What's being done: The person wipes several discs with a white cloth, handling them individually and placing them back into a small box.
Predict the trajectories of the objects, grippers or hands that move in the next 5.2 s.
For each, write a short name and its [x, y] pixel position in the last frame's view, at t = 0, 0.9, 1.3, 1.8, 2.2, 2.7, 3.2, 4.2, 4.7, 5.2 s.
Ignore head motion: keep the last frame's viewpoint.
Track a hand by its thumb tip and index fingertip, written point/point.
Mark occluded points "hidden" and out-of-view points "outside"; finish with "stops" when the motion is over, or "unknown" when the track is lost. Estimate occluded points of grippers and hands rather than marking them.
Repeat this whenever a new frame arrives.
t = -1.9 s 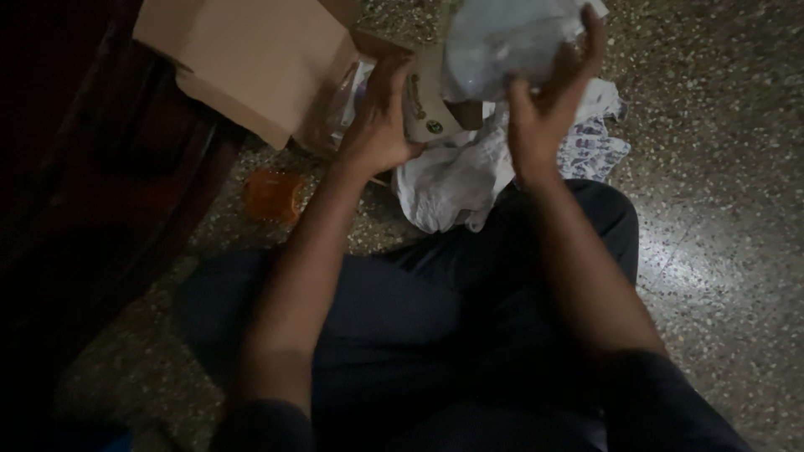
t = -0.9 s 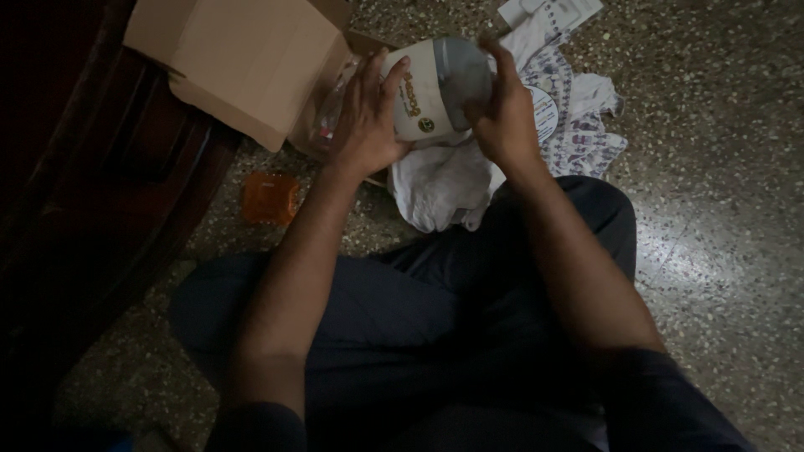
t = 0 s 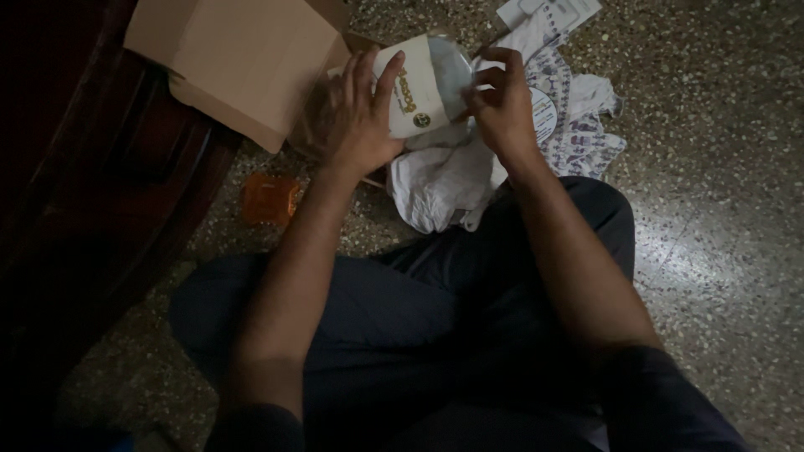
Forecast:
small cream printed disc box: [400, 93] [420, 110] [420, 99] [392, 91] [355, 73] [358, 113] [324, 119] stops
disc with cartoon label: [540, 114] [540, 114] [540, 114] [539, 108] [538, 104] [543, 41] [408, 73] [412, 77] [416, 78] [421, 79]
white cloth with blue pattern: [477, 166] [477, 166] [477, 166] [477, 166] [477, 166] [477, 166] [460, 161] [450, 143] [418, 114] [440, 144]
left hand: [402, 141]/[399, 58] [419, 160]/[434, 78] [419, 147]/[424, 65] [414, 124]/[367, 49] [381, 127]/[331, 45] [383, 114]/[335, 68] [394, 73]/[405, 61] [377, 63]/[403, 64] [389, 70]/[417, 72] [375, 71]/[407, 61]
right hand: [464, 91]/[483, 54] [457, 106]/[455, 86] [459, 97]/[453, 81] [513, 61]/[502, 47] [497, 97]/[549, 65] [573, 27]/[577, 21] [454, 83]/[472, 65] [477, 47]/[511, 13] [426, 113]/[428, 94] [518, 49]/[511, 52]

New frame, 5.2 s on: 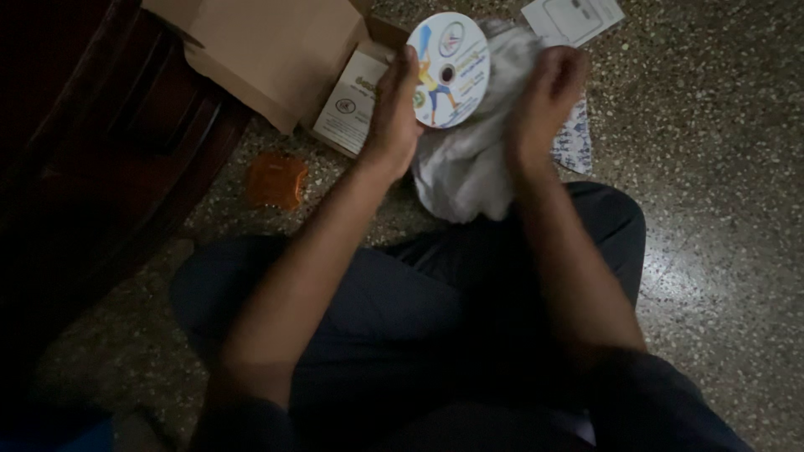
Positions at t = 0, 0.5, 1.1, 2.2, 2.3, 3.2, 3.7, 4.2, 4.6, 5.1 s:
disc with cartoon label: [446, 72] hidden hidden [423, 75] [425, 75] [417, 72] [422, 72] [425, 80] [427, 70] [405, 84]
white cloth with blue pattern: [484, 136] [485, 116] [487, 126] [459, 152] [454, 153] [454, 153] [458, 153] [457, 155] [455, 151] [454, 147]
left hand: [403, 58]/[433, 51] [413, 63]/[447, 60] [395, 64]/[422, 66] [374, 35]/[418, 14] [374, 34]/[422, 19] [363, 33]/[393, 9] [365, 39]/[403, 17] [370, 40]/[413, 21] [385, 50]/[373, 23] [363, 55]/[404, 40]
right hand: [547, 50]/[540, 52] [437, 108]/[449, 81] [417, 128]/[419, 104] [479, 80]/[478, 81] [482, 76]/[481, 79] [482, 78]/[471, 78] [482, 72]/[471, 75] [468, 84]/[462, 80] [455, 88]/[462, 87] [444, 90]/[442, 49]

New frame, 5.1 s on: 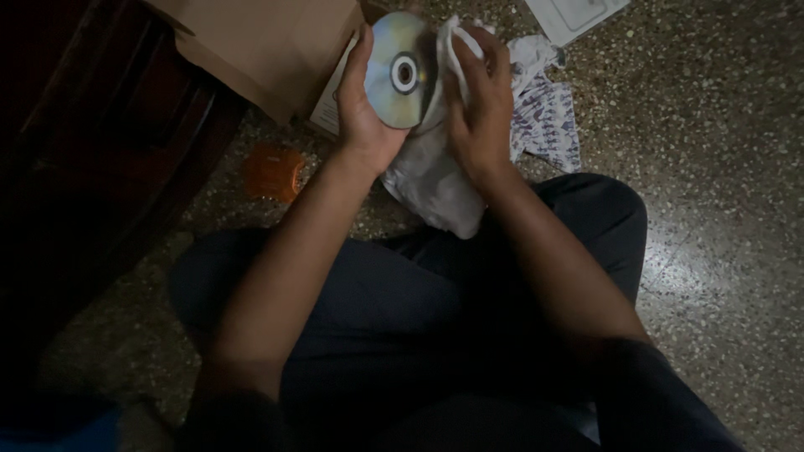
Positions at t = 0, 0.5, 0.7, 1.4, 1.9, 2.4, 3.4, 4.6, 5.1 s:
small cream printed disc box: [329, 100] [329, 100] [329, 100] [329, 100] [384, 77] [415, 51] [434, 75] [442, 66] [418, 62]
disc with cartoon label: [403, 72] [389, 57] [383, 52] [475, 55] [543, 2] [560, 1] hidden hidden hidden
white cloth with blue pattern: [452, 141] [483, 128] [483, 129] [490, 154] stops
left hand: [360, 42]/[403, 25] [393, 39]/[406, 27] [356, 24]/[361, 1] [459, 119]/[419, 29] [395, 117]/[350, 50] [442, 79]/outside [454, 106]/[402, 35] [451, 82]/[403, 26] [402, 81]/[423, 68]
right hand: [444, 77]/[442, 34] [408, 120]/[406, 79] [419, 130]/[415, 118] [492, 60]/[489, 52] [560, 22]/[544, 20] [571, 45]/[585, 18] [455, 84]/[453, 30] [436, 84]/[448, 67] [457, 78]/[468, 20]

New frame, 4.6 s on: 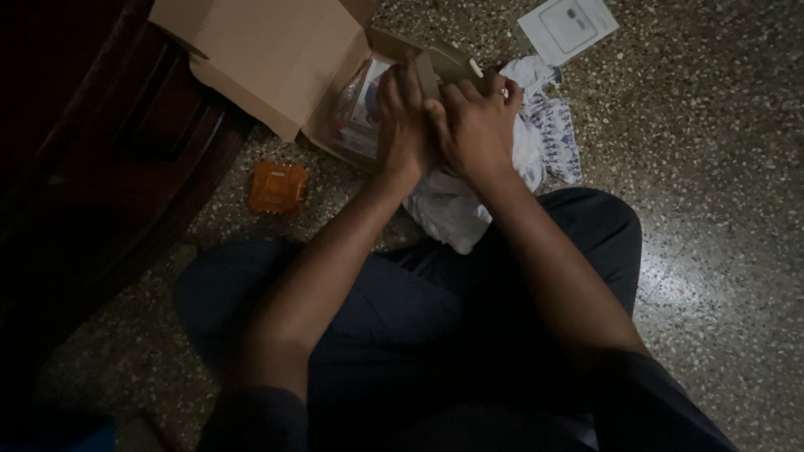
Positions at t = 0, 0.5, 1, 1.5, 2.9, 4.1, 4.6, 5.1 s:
small cream printed disc box: [440, 88] [417, 85] [430, 114] [508, 47] [612, 64] stops
white cloth with blue pattern: [484, 169] [484, 169] [484, 169] [484, 169] [476, 158] [577, 133] [580, 134] [509, 140]
white disc in clear plastic sleeve: hidden hidden hidden [394, 99] [400, 104] [369, 85] [380, 74] [387, 130]
left hand: [447, 103]/[402, 51] [401, 102]/[421, 89] [440, 85]/[433, 75] [372, 39]/[370, 18] [391, 135]/[398, 117] [346, 63]/[340, 61] [336, 60]/[335, 55] [393, 81]/[388, 77]
right hand: [433, 105]/[444, 89] [454, 99]/[462, 47] [460, 88]/[460, 74] [570, 36]/[558, 46] [442, 167]/[438, 134] [633, 86]/[669, 55] [519, 81]/[532, 72] [433, 138]/[435, 118]

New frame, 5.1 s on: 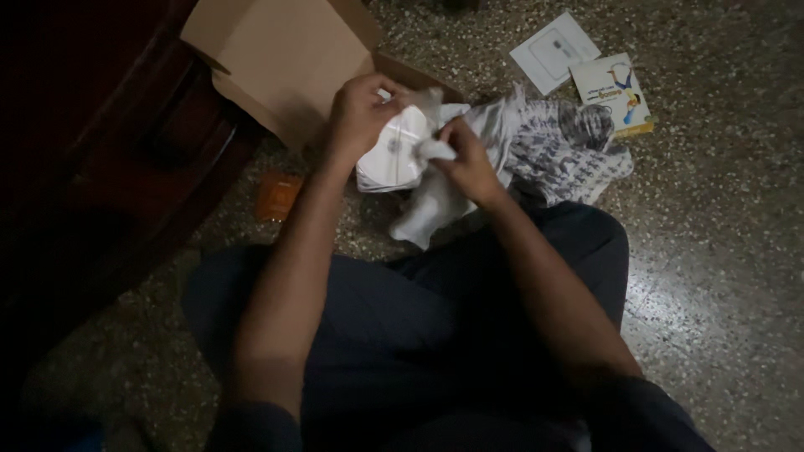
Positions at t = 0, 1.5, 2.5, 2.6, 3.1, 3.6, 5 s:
white disc in clear plastic sleeve: [394, 144] [412, 84] [454, 130] [451, 122] [453, 128] [420, 109] [382, 99]
left hand: [403, 98]/[398, 94] [392, 77]/[392, 71] [459, 123]/[459, 123] [454, 122]/[470, 125] [434, 122]/[445, 125] [388, 95]/[406, 102] [356, 90]/[381, 94]
right hand: [439, 153]/[441, 134] [441, 133]/[451, 121] [480, 115]/[477, 111] [460, 122]/[464, 117] [471, 112]/[476, 104] [434, 167]/[425, 143] [412, 178]/[399, 163]

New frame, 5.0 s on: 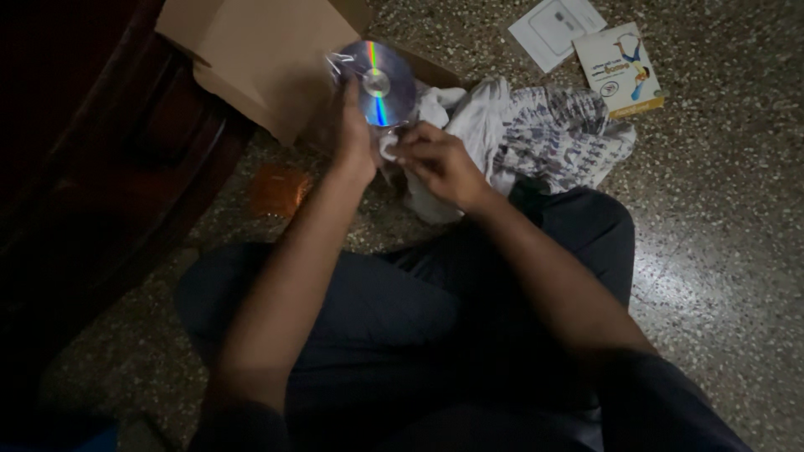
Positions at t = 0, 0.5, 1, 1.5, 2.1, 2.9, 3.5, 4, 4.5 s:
white cloth with blue pattern: [515, 141] [516, 141] [510, 141] [485, 162] stops
white disc in clear plastic sleeve: [376, 84] [373, 68] [391, 82] [390, 54] [397, 47] [414, 51] [431, 59] [430, 70] [427, 71]
left hand: [347, 76]/[374, 78] [355, 70]/[348, 73] [369, 82]/[375, 74] [352, 70]/[343, 69] [362, 69]/[350, 68] [373, 75]/[346, 61] [391, 74]/[376, 59] [382, 69]/[375, 63] [373, 72]/[377, 64]
right hand: [410, 165]/[395, 151] [430, 147]/[420, 133] [416, 176]/[411, 166] [467, 103]/[455, 91] [475, 92]/[494, 88] [477, 103]/[482, 86] [473, 93]/[463, 84] [478, 84]/[472, 90] [464, 107]/[469, 90]

